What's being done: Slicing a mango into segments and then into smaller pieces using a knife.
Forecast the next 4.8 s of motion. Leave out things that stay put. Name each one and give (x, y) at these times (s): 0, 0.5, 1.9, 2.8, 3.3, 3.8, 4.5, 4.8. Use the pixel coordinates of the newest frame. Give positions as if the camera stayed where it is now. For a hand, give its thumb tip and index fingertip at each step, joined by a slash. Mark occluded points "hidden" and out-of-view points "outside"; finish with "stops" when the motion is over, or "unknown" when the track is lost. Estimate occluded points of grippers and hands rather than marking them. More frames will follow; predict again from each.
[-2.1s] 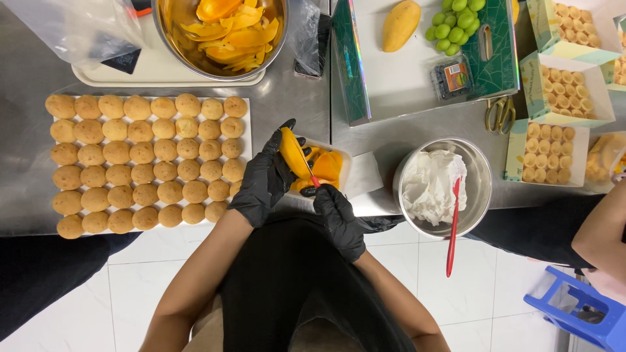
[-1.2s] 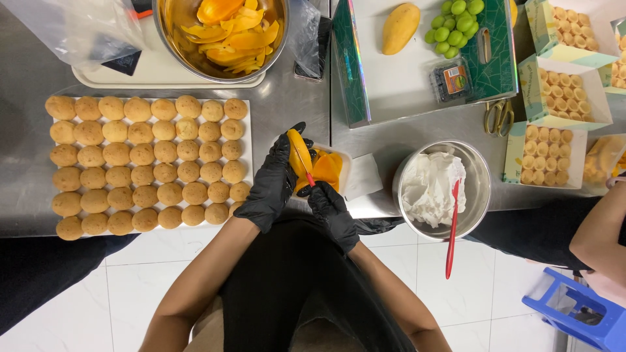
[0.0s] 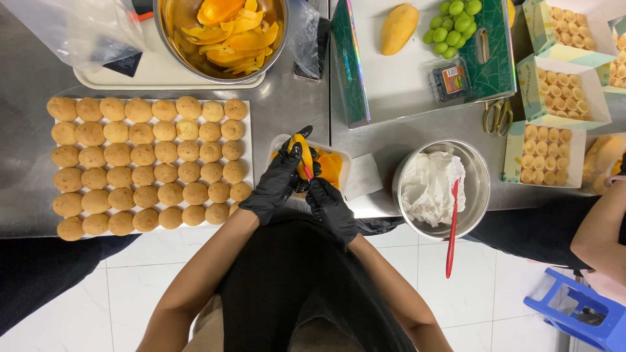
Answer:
red-handled paring knife: (308, 172) (305, 174) (305, 182) (313, 188) (317, 190) (319, 186) (342, 181) (335, 186)
large mango slice: (300, 154) (294, 149) (288, 146) (286, 145) (287, 147) (288, 149) (296, 162) (297, 170)
left hand: (297, 148)/(307, 132) (291, 144)/(299, 128) (291, 141)/(291, 126) (280, 139)/(290, 123) (284, 143)/(291, 128) (287, 148)/(293, 132) (298, 162)/(305, 154) (296, 172)/(301, 160)
right hand: (310, 198)/(312, 181) (313, 201)/(309, 188) (312, 198)/(304, 197) (324, 209)/(322, 199) (325, 208)/(321, 204) (328, 208)/(329, 202) (355, 203)/(351, 192) (346, 204)/(341, 194)

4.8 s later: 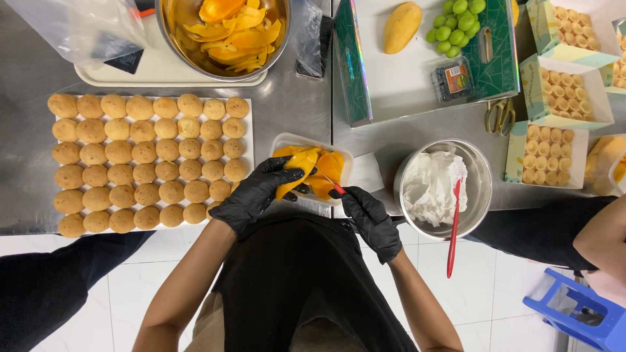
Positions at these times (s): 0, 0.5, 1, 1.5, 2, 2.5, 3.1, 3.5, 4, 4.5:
red-handled paring knife: (335, 186) (332, 189) (327, 186) (320, 183) (314, 180) (314, 189) (317, 187) (315, 183) stops
large mango slice: (297, 170) (301, 183) (304, 186) (298, 183) (290, 184) (281, 181) (289, 183) (291, 184) (278, 181) (288, 181)
left hand: (296, 172)/(301, 160) (297, 168)/(310, 170) (300, 170)/(314, 178) (292, 169)/(306, 175) (285, 170)/(298, 170) (273, 167)/(284, 162) (283, 170)/(295, 168) (285, 171)/(295, 167) (271, 169)/(282, 162) (279, 170)/(286, 166)
right hand: (347, 204)/(342, 194) (344, 205)/(338, 194) (335, 198)/(332, 188) (326, 193)/(323, 183) (319, 190)/(318, 178) (325, 203)/(324, 192) (324, 197)/(323, 188) (321, 193)/(319, 183) (321, 201)/(320, 194) (318, 197)/(317, 185)

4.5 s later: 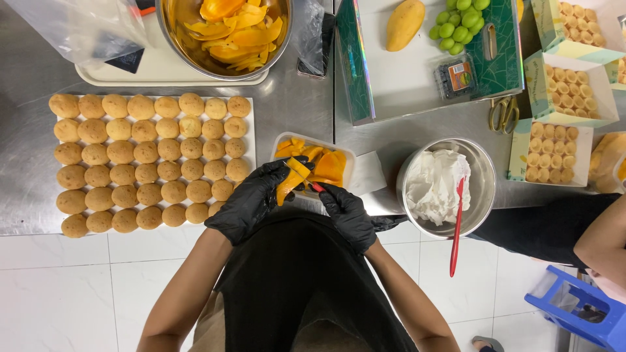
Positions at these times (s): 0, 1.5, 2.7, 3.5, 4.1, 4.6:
left hand: (282, 169)/(290, 165) (284, 167)/(295, 158) (276, 170)/(291, 158) (287, 171)/(304, 157) (262, 152)/(290, 154) (263, 149)/(300, 152)
right hand: (321, 196)/(320, 184) (329, 204)/(328, 193) (322, 204)/(319, 197) (320, 197)/(319, 186) (320, 205)/(315, 200) (319, 201)/(319, 192)

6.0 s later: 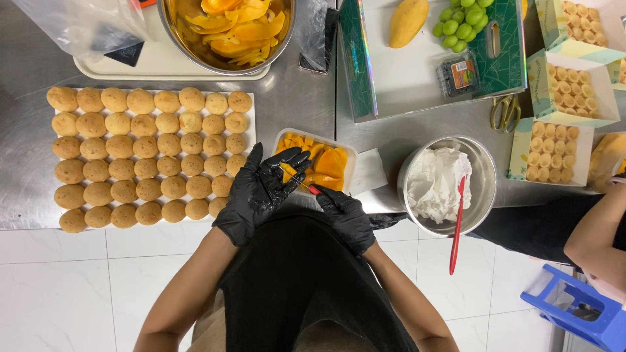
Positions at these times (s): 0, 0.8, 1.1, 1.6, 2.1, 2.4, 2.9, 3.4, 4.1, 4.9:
red-handled paring knife: (311, 189) (320, 185) (319, 185) (318, 185) (343, 170) (347, 173) (341, 181) (338, 184) (324, 183) (321, 184)
thin mango strip: hidden hidden hidden hidden hidden hidden (313, 158) (310, 174) (292, 179) (290, 186)
left hand: (258, 145)/(295, 149) (282, 161)/(295, 158) (285, 163)/(293, 160) (286, 169)/(292, 166) (308, 158)/(308, 144) (313, 152)/(312, 150) (313, 161)/(316, 152) (314, 170)/(322, 169) (299, 173)/(305, 168) (300, 177)/(306, 172)
right hand: (318, 199)/(316, 190) (326, 199)/(325, 183) (325, 196)/(327, 178) (322, 198)/(324, 180) (351, 186)/(346, 179) (355, 189)/(351, 183) (348, 196)/(346, 184) (344, 199)/(343, 183) (333, 197)/(330, 186) (329, 197)/(328, 187)

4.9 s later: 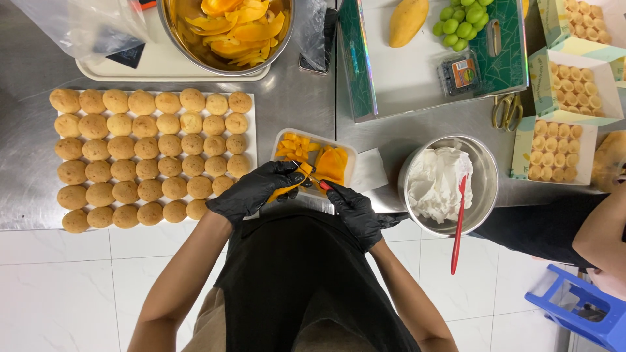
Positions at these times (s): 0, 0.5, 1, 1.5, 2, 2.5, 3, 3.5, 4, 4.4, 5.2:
thin mango strip: (289, 185) (286, 182) (288, 181) (291, 183) (289, 176) (295, 175) (292, 182) (300, 167) (305, 166) (295, 169) (294, 170)
left hand: (299, 176)/(305, 171) (292, 175)/(295, 164) (292, 173)/(296, 164) (295, 177)/(304, 176) (295, 172)/(302, 162) (296, 175)/(304, 165) (295, 175)/(303, 164) (299, 172)/(307, 159) (295, 175)/(301, 159) (287, 165)/(301, 149) (287, 168)/(297, 148)

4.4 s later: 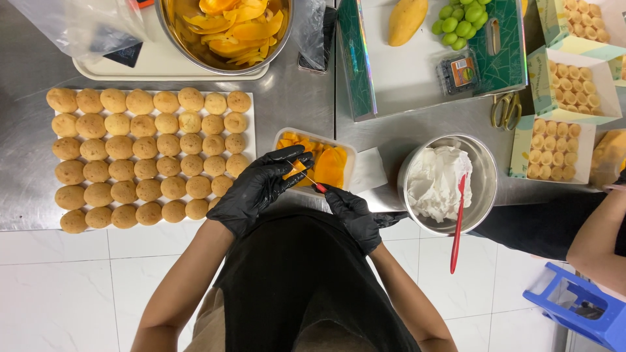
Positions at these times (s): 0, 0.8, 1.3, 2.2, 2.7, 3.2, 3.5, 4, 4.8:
red-handled paring knife: (317, 185) (321, 176) (316, 183) (328, 172) (337, 172) (337, 172) (332, 178) (327, 175) (318, 177)
mango strip: hidden hidden hidden hidden hidden (291, 172) (297, 172) (299, 184) (297, 179)
left hand: (287, 166)/(301, 150) (286, 169)/(296, 149) (288, 161)/(295, 146) (291, 163)/(294, 150) (312, 160)/(312, 160) (307, 157)/(310, 147) (306, 164)/(312, 156) (310, 173)/(316, 165) (299, 179)/(306, 170)
right hand: (328, 198)/(324, 190) (328, 192)/(325, 177) (328, 198)/(324, 188) (335, 186)/(333, 174) (347, 186)/(341, 179) (347, 187)/(343, 179) (342, 192)/(337, 182) (336, 189)/(336, 179) (328, 191)/(327, 181)

